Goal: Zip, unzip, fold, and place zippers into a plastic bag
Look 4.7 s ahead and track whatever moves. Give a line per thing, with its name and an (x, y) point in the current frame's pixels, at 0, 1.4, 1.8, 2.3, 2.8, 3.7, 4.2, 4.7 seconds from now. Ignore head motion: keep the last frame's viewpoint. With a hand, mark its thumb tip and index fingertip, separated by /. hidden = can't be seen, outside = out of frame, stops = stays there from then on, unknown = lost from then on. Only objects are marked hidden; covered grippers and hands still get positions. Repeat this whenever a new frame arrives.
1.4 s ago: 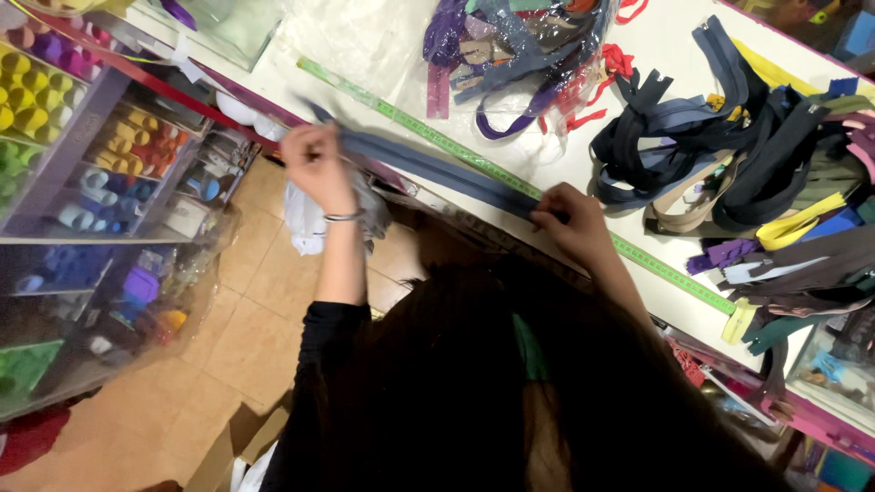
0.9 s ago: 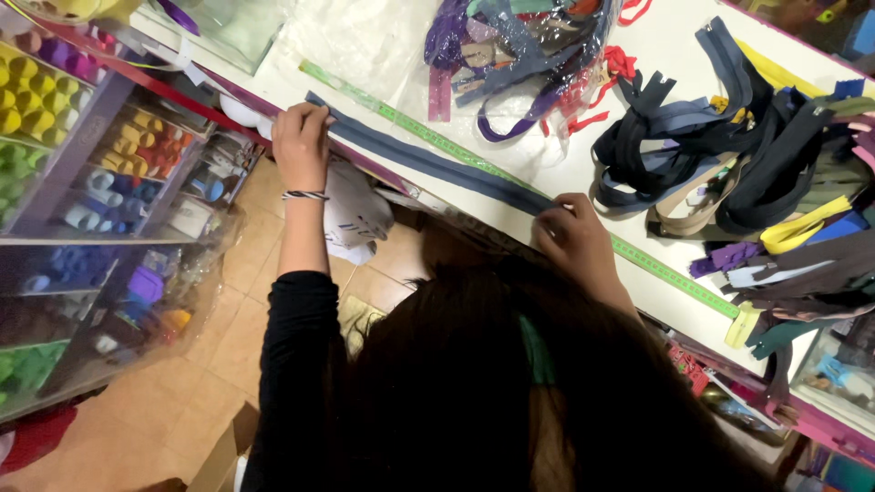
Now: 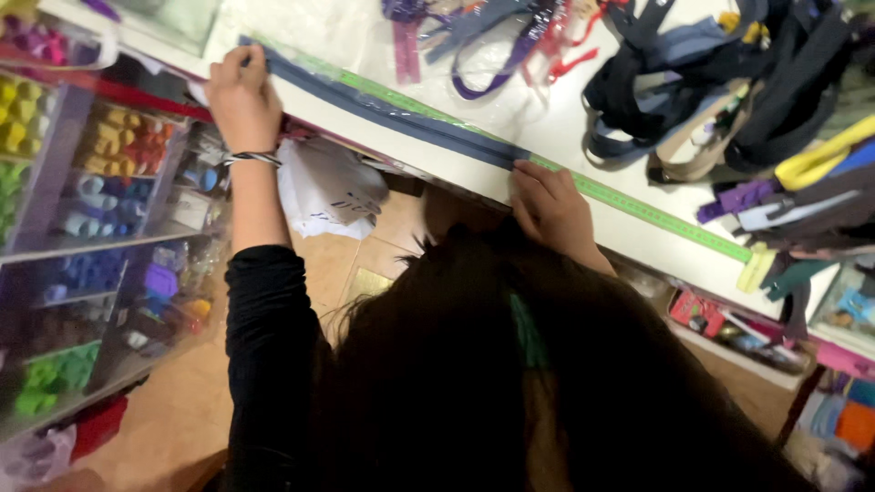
blue-gray zipper: (386, 116) (456, 71) outside outside outside outside outside hidden
black zipper: hidden hidden hidden hidden (645, 79) (637, 109) (641, 139) (537, 138)
left hand: (259, 83)/(265, 49) (429, 162)/(432, 152) (427, 97)/(440, 57) (431, 86)/(424, 51) (466, 114)/(467, 85) (580, 175)/(594, 168) (586, 159)/(600, 149) (395, 165)/(390, 153)
right hand: (518, 196)/(517, 175) (442, 164)/(443, 154) (448, 42)/(450, 44) outside (524, 162)/(506, 146) (629, 167)/(648, 142) (629, 123)/(656, 114) (682, 125)/(777, 48)

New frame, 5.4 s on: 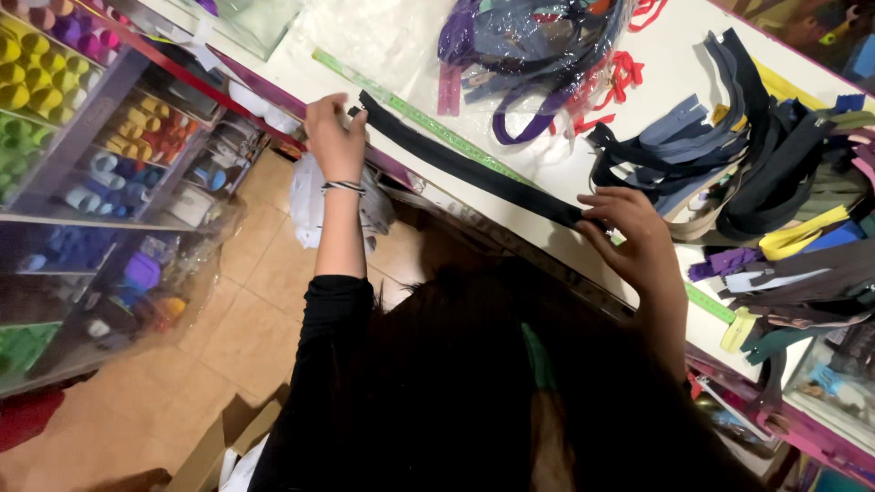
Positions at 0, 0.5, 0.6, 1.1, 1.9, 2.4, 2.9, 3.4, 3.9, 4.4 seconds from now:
black zipper: (468, 169) (522, 199) (525, 201) (512, 206) (431, 148) (409, 145) (410, 139) (419, 151) (419, 155) (425, 143)
left hand: (359, 111)/(336, 95) (402, 130)/(398, 129) (404, 142)/(399, 140) (406, 159)/(385, 146) (340, 73)/(336, 62) (479, 172)/(477, 153) (484, 170)/(470, 149) (325, 89)/(297, 97) (316, 82)/(304, 82) (316, 71)/(317, 70)
right hand: (572, 228)/(576, 218) (440, 198)/(431, 185) (440, 168)/(425, 167) (409, 169)/(417, 168) (510, 203)/(518, 205) (481, 178)/(485, 181) (486, 185)/(503, 180) (511, 208)/(525, 217) (513, 219)/(515, 213) (529, 229)/(536, 228)

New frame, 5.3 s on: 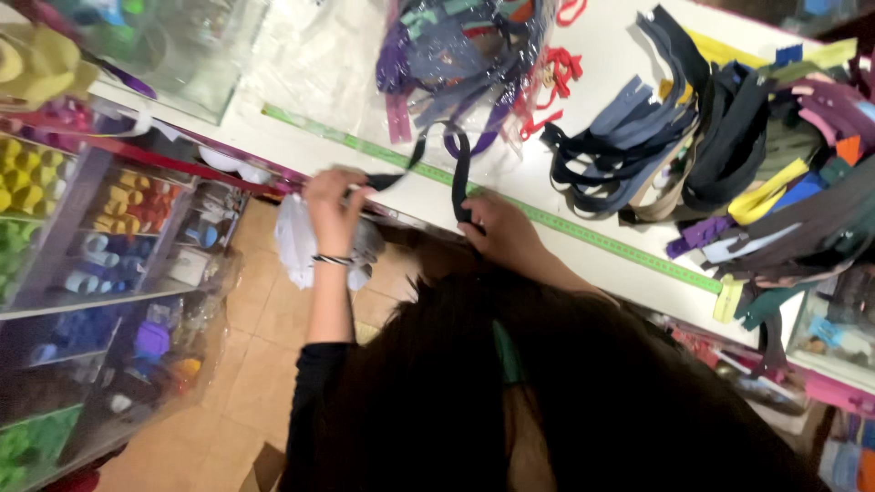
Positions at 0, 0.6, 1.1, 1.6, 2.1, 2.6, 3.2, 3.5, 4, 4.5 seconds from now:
black zipper: (440, 126) (468, 134) (467, 23) hidden hidden hidden hidden hidden hidden hidden
black zipper: (563, 171) (563, 171) (563, 171) (563, 171) (578, 171) (559, 177) (448, 191) (460, 247) (457, 255) (417, 201)
left hand: (377, 184)/(366, 179) (439, 201)/(443, 196) (450, 214)/(455, 189) (488, 207)/(493, 195) (544, 197)/(550, 189) (514, 176)/(531, 145) (308, 178)/(302, 166) (353, 191)/(348, 198) (418, 218)/(407, 175) (276, 169)/(284, 167)
right hand: (464, 226)/(468, 206) (440, 187)/(448, 187) (444, 33)/(448, 30) (511, 207)/(482, 196) (638, 162)/(635, 161) (558, 156)/(548, 137) (524, 182)/(511, 166) (473, 182)/(479, 185) (422, 199)/(430, 196) (436, 221)/(447, 222)

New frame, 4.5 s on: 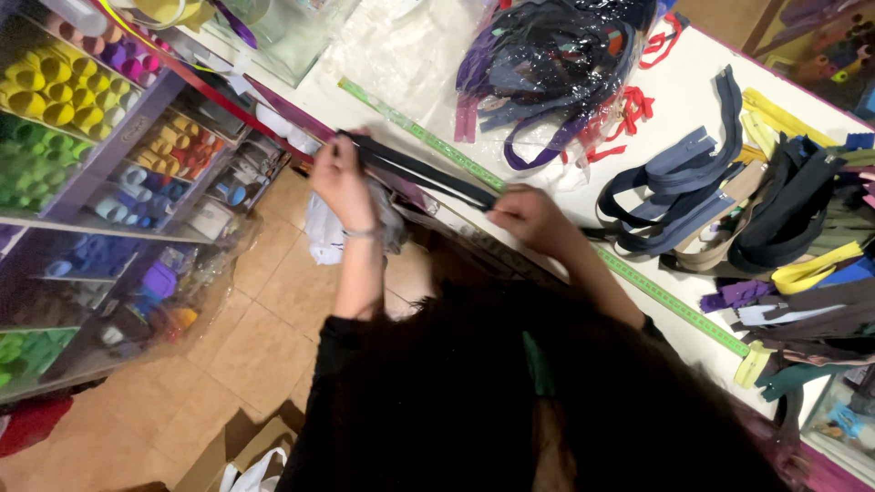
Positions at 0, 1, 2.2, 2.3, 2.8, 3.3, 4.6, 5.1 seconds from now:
black zipper: (472, 194) (442, 163) (447, 174) (447, 175) (441, 162) (438, 161) (535, 121) (544, 31)
left hand: (357, 129)/(365, 129) (495, 189)/(493, 177) (367, 126)/(356, 122) (357, 122)/(352, 117) (331, 95)/(343, 87) (358, 100)/(349, 94) (492, 192)/(502, 176) (507, 211)/(514, 191)
right hand: (489, 216)/(499, 220) (504, 202)/(511, 185) (546, 243)/(549, 233) (549, 248)/(549, 239) (546, 244)/(548, 238) (540, 243)/(545, 228) (498, 173)/(508, 174) (527, 38)/(539, 36)

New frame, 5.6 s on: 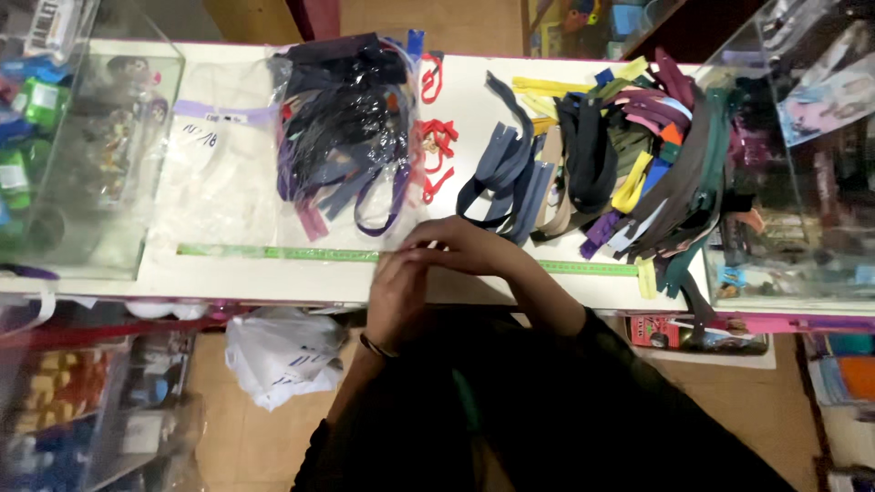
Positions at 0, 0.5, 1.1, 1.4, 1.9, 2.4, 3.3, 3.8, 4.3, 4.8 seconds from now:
navy zipper: (469, 205) (494, 222) (448, 195) (427, 226) (361, 227) (392, 255) (415, 251) (337, 257) (308, 264) (326, 262)
left hand: (418, 263)/(423, 261) (492, 239)/(499, 221) (429, 193)/(439, 197) (323, 213)/(335, 212) (200, 283)/(167, 282) (232, 291)/(238, 287) (258, 285)/(274, 285) (250, 254)/(171, 256) (359, 273)/(345, 264) (301, 273)/(296, 271)
right hand: (408, 259)/(397, 255) (512, 193)/(530, 209) (448, 201)/(442, 204) (393, 239)/(393, 215) (457, 199)/(452, 185) (443, 208)/(451, 202) (362, 279)/(369, 285) (395, 251)/(404, 264) (367, 277)/(365, 261) (386, 279)/(397, 270)

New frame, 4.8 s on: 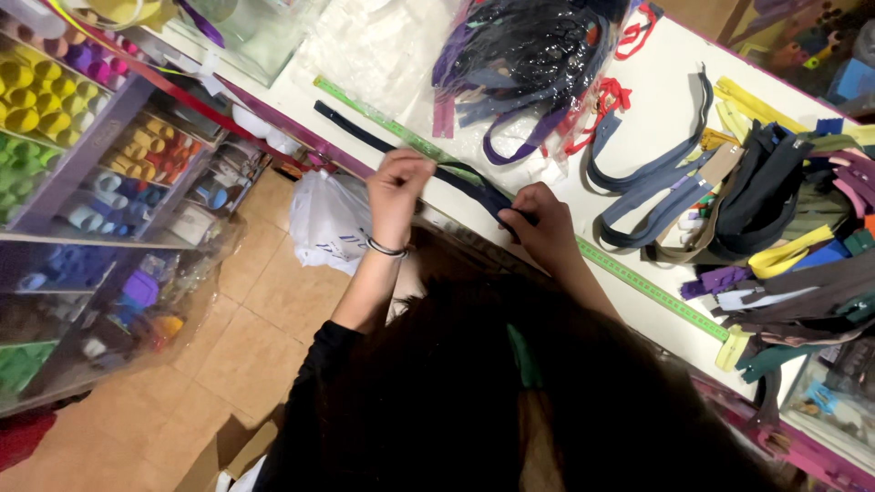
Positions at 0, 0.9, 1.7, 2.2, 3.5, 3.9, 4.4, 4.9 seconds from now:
navy zipper: (437, 167) (416, 161) (414, 166) (426, 166) (428, 162) (439, 124) (498, 123) (510, 87)
left hand: (432, 162)/(429, 158) (467, 192)/(464, 187) (307, 103)/(311, 109) (325, 110)/(328, 110) (365, 137)/(358, 136) (413, 185)/(407, 185) (451, 194)/(454, 197) (444, 124)/(418, 78)
right hand: (499, 211)/(514, 208) (473, 214)/(489, 217) (525, 230)/(521, 230) (530, 233)/(535, 227) (517, 233)/(523, 224) (487, 220)/(496, 217) (459, 199)/(453, 184) (489, 137)/(515, 110)

